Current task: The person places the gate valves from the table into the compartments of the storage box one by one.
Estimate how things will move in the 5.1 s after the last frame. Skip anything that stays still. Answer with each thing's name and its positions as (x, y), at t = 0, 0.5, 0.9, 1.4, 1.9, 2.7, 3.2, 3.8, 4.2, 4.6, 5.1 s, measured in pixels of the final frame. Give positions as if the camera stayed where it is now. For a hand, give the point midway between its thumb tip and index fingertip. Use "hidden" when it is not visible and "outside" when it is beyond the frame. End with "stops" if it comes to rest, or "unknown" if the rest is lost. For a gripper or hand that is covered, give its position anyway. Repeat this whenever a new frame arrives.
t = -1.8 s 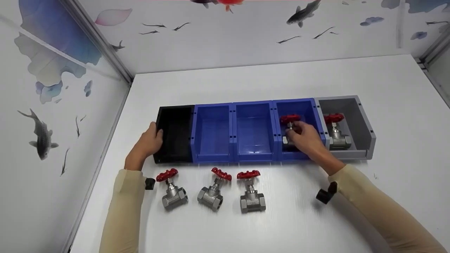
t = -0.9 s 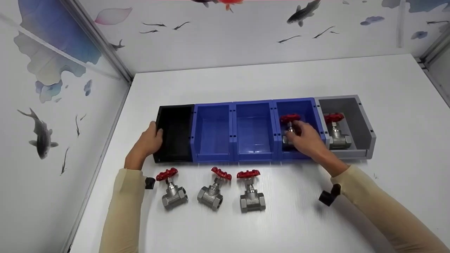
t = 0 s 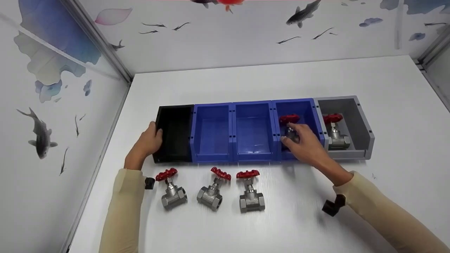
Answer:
right hand: (288, 132) (283, 136) (278, 144) (271, 154) (267, 169) (263, 184) (260, 184) (255, 184) (250, 188) (249, 189) (252, 187)

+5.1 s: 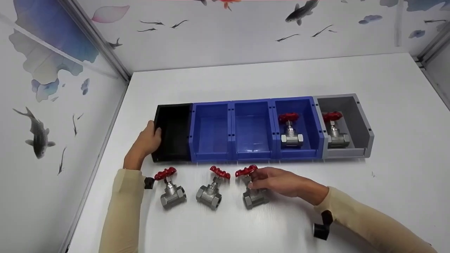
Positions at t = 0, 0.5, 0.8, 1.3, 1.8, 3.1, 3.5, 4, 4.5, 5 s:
steel gate valve with red handwheel: (252, 188) (252, 185) (253, 185) (254, 182) (253, 181) (256, 175) (256, 166) (255, 160) (254, 153) (255, 144)
right hand: (252, 186) (250, 184) (249, 183) (250, 180) (253, 181) (253, 175) (254, 165) (253, 158) (252, 151) (254, 144)

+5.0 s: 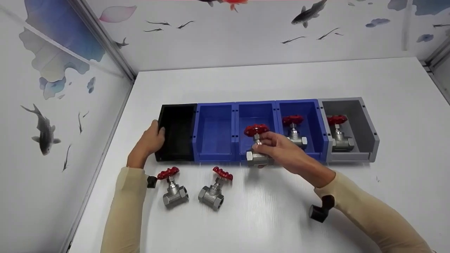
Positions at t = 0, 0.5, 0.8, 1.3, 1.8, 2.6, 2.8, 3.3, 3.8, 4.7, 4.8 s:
steel gate valve with red handwheel: (259, 146) (260, 139) (260, 137) (258, 134) (256, 133) (252, 133) stops
right hand: (257, 145) (259, 138) (258, 134) (257, 130) (255, 130) (252, 130) stops

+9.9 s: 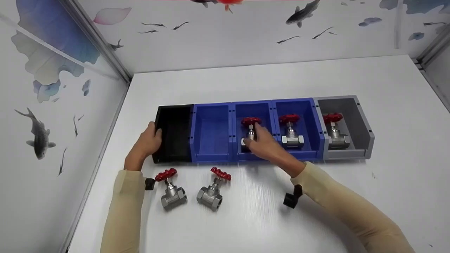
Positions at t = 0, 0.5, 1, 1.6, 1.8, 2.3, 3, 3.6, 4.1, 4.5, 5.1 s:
right hand: (253, 131) (256, 136) (274, 136) (312, 122) (328, 119) (353, 114) (362, 119) stops

